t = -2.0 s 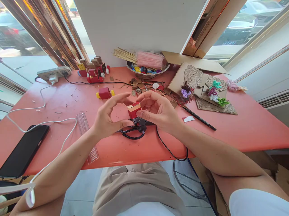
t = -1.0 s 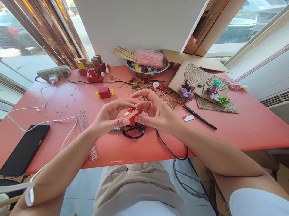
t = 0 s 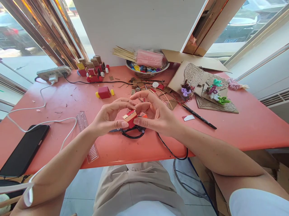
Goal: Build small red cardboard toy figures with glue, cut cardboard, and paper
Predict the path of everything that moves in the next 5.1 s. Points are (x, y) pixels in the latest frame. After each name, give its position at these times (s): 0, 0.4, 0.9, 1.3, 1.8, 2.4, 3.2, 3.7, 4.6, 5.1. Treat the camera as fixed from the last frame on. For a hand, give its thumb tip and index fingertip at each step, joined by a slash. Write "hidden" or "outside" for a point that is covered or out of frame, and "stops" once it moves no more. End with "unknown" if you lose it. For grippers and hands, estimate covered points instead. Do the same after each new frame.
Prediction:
small red cardboard box piece: (130, 118) (130, 119) (130, 119) (130, 119) (129, 120) (129, 120) (129, 120) (131, 115) stops
left hand: (130, 128)/(135, 110) (130, 128)/(135, 111) (130, 127)/(135, 111) (130, 128)/(135, 112) (128, 127)/(135, 112) (128, 126)/(134, 112) (128, 125)/(135, 111) (129, 120)/(132, 103) (132, 116)/(128, 108) (134, 119)/(129, 108)
right hand: (128, 123)/(131, 101) (128, 123)/(131, 101) (128, 123)/(131, 102) (128, 124)/(131, 102) (131, 124)/(135, 112) (131, 125)/(136, 114) (129, 124)/(135, 113) (128, 121)/(136, 110) (129, 117)/(137, 106) (129, 117)/(135, 107)

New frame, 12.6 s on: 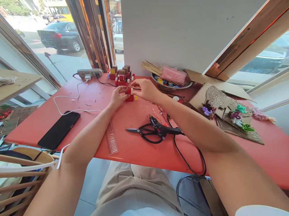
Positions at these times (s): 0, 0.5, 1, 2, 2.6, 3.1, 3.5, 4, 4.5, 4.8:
left hand: (129, 96)/(126, 89) (124, 88)/(123, 85) (128, 94)/(126, 88) (126, 94)/(125, 90) (129, 92)/(128, 91) stops
right hand: (132, 93)/(128, 89) (128, 88)/(125, 86) (130, 91)/(128, 85) (128, 94)/(129, 88) (127, 94)/(129, 89) (127, 94)/(129, 90) (127, 94)/(128, 90) (167, 89)/(164, 86) (222, 132)/(217, 137) (211, 109)/(209, 99)

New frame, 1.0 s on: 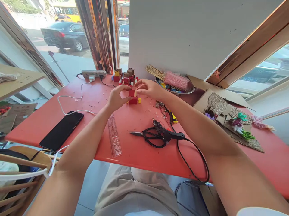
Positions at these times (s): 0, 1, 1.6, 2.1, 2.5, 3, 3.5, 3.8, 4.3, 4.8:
cardboard sheet with twine and pipe-cleaner flowers: (223, 112) (223, 112) (223, 112) (223, 112) (223, 112) (223, 112) (223, 112) (224, 108) (240, 111) (241, 114)
right hand: (135, 94)/(133, 88) (132, 96)/(134, 91) (131, 97)/(133, 92) (131, 97)/(133, 92) (131, 97)/(132, 93) (171, 94)/(168, 90) (224, 139)/(219, 143) (214, 116)/(212, 105) (233, 104)/(226, 100) (216, 120)/(203, 114)

